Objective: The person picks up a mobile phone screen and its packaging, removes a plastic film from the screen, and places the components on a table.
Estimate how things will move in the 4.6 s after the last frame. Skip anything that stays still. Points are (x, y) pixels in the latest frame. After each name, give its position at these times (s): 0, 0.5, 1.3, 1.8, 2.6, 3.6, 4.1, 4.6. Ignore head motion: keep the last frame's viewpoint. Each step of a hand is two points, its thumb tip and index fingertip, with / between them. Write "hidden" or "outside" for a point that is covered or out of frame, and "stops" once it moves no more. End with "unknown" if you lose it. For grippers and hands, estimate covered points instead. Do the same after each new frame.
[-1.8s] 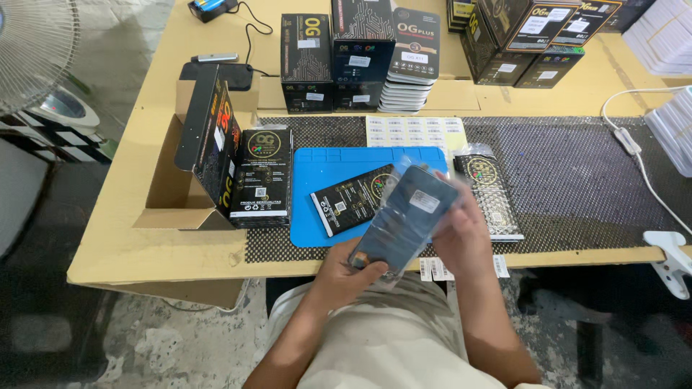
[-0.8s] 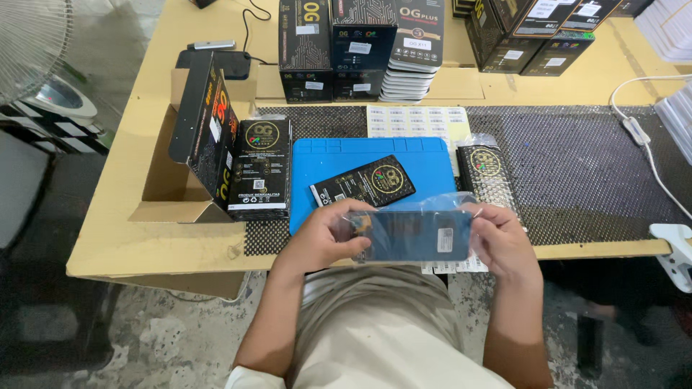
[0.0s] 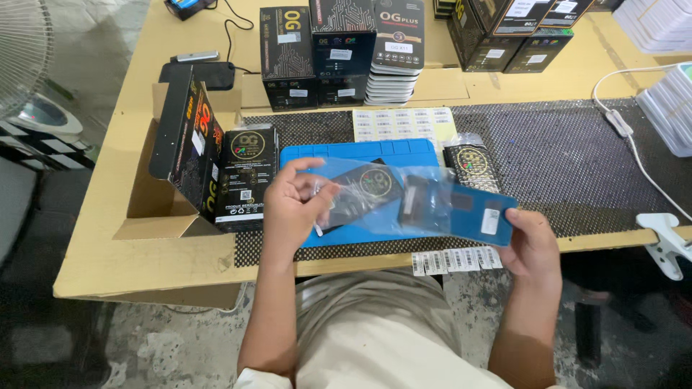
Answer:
phone screen with blue back: (458, 211) (452, 183) (408, 156) (412, 150) (407, 174) (407, 170) (399, 143) (347, 156)
clear plastic sleeve: (381, 201) (383, 196) (400, 175) stops
black OG packaging card: (357, 194) (357, 194) (346, 170) (373, 265) (299, 213) stops
left hand: (337, 188)/(323, 166) (355, 194)/(333, 162) (365, 201)/(311, 156) (345, 257)/(344, 221) (330, 182)/(338, 178) (378, 203)/(399, 190) (369, 188)/(375, 150) (354, 208)/(352, 153)
right hand: (506, 210)/(506, 227) (490, 204)/(479, 198) (438, 186)/(423, 173) (443, 182)/(431, 163) (452, 191)/(444, 184) (401, 199)/(419, 153) (382, 232)/(399, 161) (370, 238)/(421, 166)

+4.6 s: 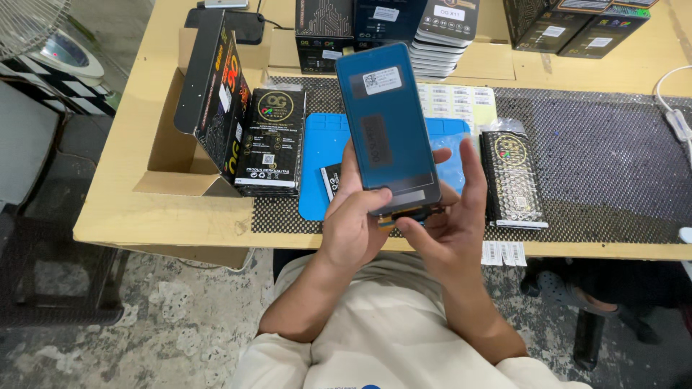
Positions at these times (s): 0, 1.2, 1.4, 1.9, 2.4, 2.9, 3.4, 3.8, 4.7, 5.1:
phone screen with blue back: (388, 128) (395, 149) (392, 146) (385, 139) (388, 132) (383, 131) (382, 132) (372, 125) (389, 127) (391, 132)
left hand: (391, 186)/(393, 124) (402, 222)/(390, 146) (401, 224)/(389, 145) (398, 221)/(379, 143) (404, 219)/(398, 151) (394, 218)/(379, 145) (403, 222)/(371, 134) (372, 200)/(351, 124) (403, 217)/(372, 131) (397, 211)/(377, 135)
right hand: (401, 219)/(467, 148) (397, 258)/(489, 177) (395, 252)/(486, 179) (393, 244)/(477, 168) (400, 231)/(473, 163) (405, 236)/(469, 169) (416, 234)/(463, 174) (420, 223)/(441, 166) (425, 213)/(462, 171) (429, 225)/(477, 196)

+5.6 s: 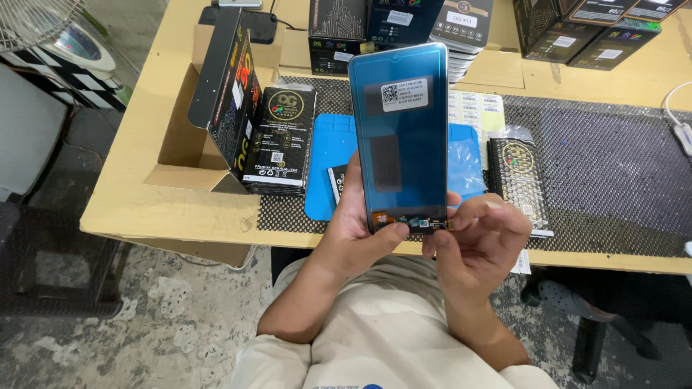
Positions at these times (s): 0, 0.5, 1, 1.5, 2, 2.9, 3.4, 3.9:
phone screen with blue back: (401, 137) (398, 140) (403, 142) (394, 139) (403, 135) (432, 150) (433, 179) (443, 210)
left hand: (408, 223)/(394, 151) (403, 230)/(390, 149) (397, 226)/(399, 141) (401, 199)/(396, 134) (410, 216)/(395, 141) (420, 201)/(439, 164) (419, 219)/(446, 183) (412, 234)/(444, 197)
right hand: (442, 231)/(489, 213) (447, 234)/(489, 216) (448, 233)/(475, 220) (412, 229)/(461, 186) (420, 222)/(495, 175) (467, 242)/(528, 199) (455, 238)/(500, 179) (465, 236)/(517, 182)

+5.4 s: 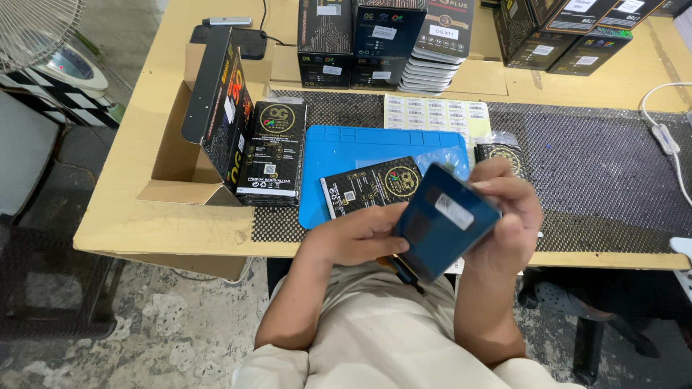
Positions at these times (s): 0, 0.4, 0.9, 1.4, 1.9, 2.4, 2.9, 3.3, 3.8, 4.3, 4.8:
phone screen with blue back: (443, 221) (400, 158) (412, 150) (426, 149) (432, 168) (411, 188) (373, 209) (362, 222) (365, 209) (443, 136) (443, 137)
left hand: (408, 244)/(435, 225) (385, 202)/(396, 166) (394, 217)/(401, 153) (428, 233)/(410, 155) (426, 267)/(441, 238) (404, 262)/(416, 241) (346, 204)/(320, 149) (318, 193)/(318, 179) (314, 167)/(316, 156) (415, 210)/(414, 189) (400, 191)/(409, 185)
right hand: (506, 224)/(476, 186) (439, 246)/(452, 152) (407, 213)/(442, 147) (428, 207)/(448, 153) (427, 226)/(445, 153) (416, 248)/(428, 165) (393, 261)/(402, 177) (385, 269)/(390, 186) (384, 258)/(393, 181) (430, 193)/(477, 139) (427, 200)/(472, 142)

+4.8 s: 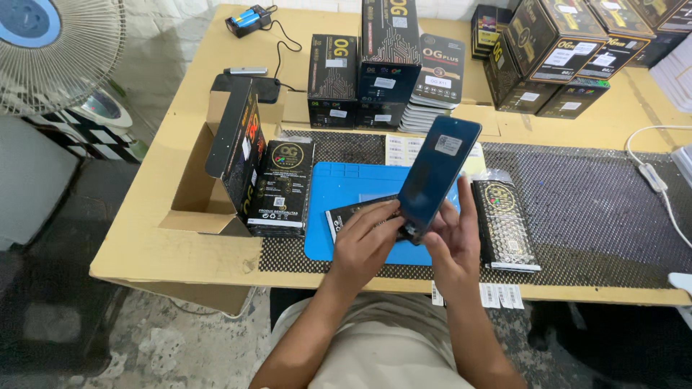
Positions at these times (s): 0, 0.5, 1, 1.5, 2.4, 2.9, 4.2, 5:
phone screen with blue back: (437, 176) (402, 190) (407, 205) (409, 211) (399, 211) (399, 216) (392, 221) (390, 228)
printed clear protective film: hidden (402, 190) (407, 205) (409, 211) (402, 230) (395, 247) (387, 238) (388, 260)
left hand: (399, 224)/(407, 219) (377, 237)/(373, 215) (372, 240)/(368, 222) (373, 243)/(375, 225) (353, 236)/(344, 217) (351, 234)/(347, 219) (345, 239)/(345, 224) (343, 240)/(340, 226)
right hand: (424, 233)/(463, 181) (454, 200)/(481, 166) (473, 199)/(471, 188) (466, 208)/(467, 208) (442, 256)/(434, 254) (446, 268)/(439, 259) (446, 255)/(444, 253) (445, 267)/(444, 265)

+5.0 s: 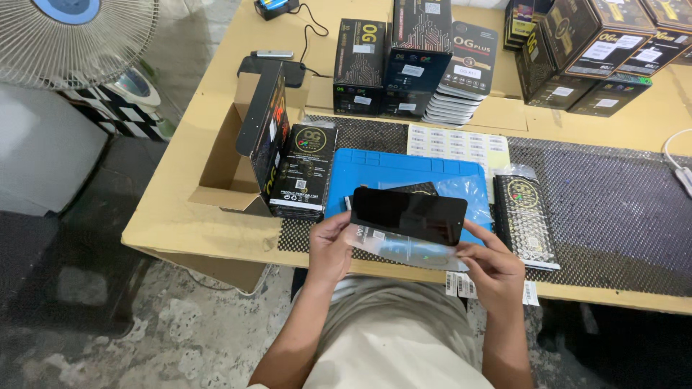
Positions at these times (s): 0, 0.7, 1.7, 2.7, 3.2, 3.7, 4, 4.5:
printed clear protective film: (404, 246) (404, 244) (401, 242) (401, 246) (401, 246) (405, 243) (404, 244) (406, 218)
right hand: (462, 257)/(461, 255) (465, 256)/(464, 255) (459, 257)/(459, 254) (461, 259)/(461, 258) (460, 260)/(461, 258) (461, 259)/(460, 257) (461, 258)/(460, 256) (471, 253)/(475, 237)

